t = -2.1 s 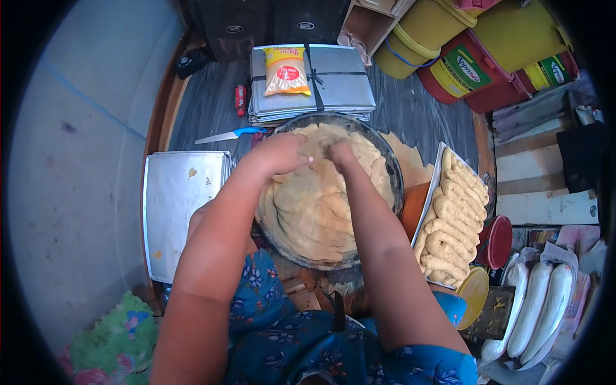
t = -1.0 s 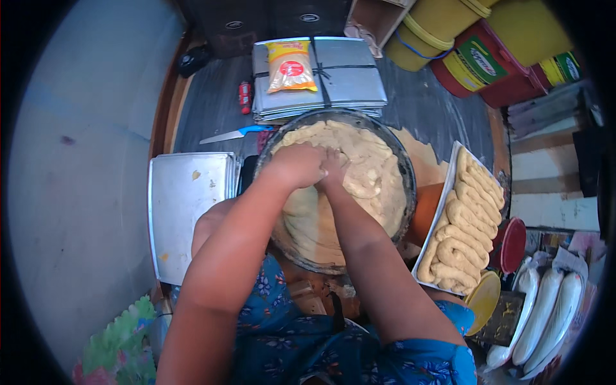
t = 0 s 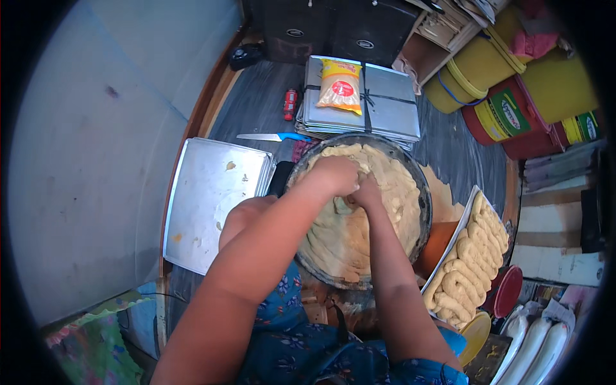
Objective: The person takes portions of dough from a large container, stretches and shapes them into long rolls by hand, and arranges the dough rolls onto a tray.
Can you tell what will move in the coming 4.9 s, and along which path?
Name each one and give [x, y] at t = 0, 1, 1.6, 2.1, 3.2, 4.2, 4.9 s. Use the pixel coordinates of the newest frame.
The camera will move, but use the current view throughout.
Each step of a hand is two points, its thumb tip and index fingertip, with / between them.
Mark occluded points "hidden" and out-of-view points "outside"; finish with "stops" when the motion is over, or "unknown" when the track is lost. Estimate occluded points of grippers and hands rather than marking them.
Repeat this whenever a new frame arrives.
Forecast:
long rope of dough: [354, 191] [373, 216] [375, 188] [391, 192] [377, 208] [396, 199] [369, 218]
left hand: [354, 189]/[351, 171] [360, 216]/[369, 189] [383, 169]/[378, 157] [383, 161]/[382, 154] [357, 223]/[364, 196] [353, 204]/[351, 179] [348, 238]/[350, 214]
right hand: [347, 191]/[357, 174] [376, 221]/[386, 206] [366, 211]/[375, 190] [410, 218]/[414, 213] [392, 208]/[397, 201] [433, 222]/[441, 211] [374, 250]/[387, 240]

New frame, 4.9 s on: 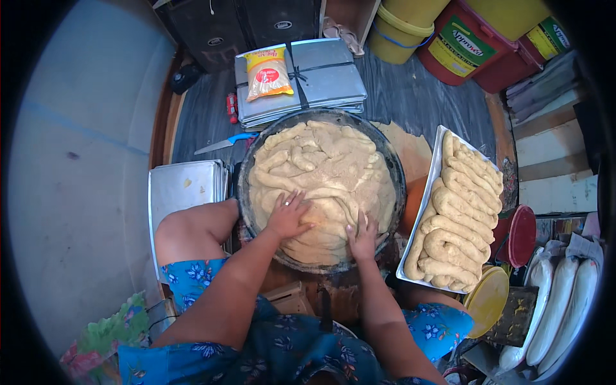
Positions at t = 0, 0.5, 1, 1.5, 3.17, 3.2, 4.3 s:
long rope of dough: [334, 194] [328, 187] [450, 198] [478, 221] [459, 197] stops
metal tray of dough rolls: [454, 212] [454, 212] [454, 212] [454, 212] [440, 212] [439, 213] [473, 236]
left hand: [313, 221]/[310, 195] [273, 176]/[260, 163] [428, 38]/[429, 44] [458, 266]/[467, 259] [381, 134]/[379, 118] [381, 135]/[378, 119] [427, 147]/[415, 157]
right hand: [348, 226]/[361, 212] [361, 216]/[359, 196] [515, 249]/[520, 226] [483, 247]/[480, 241] [489, 253]/[481, 253] [485, 255]/[476, 256] [512, 274]/[505, 264]

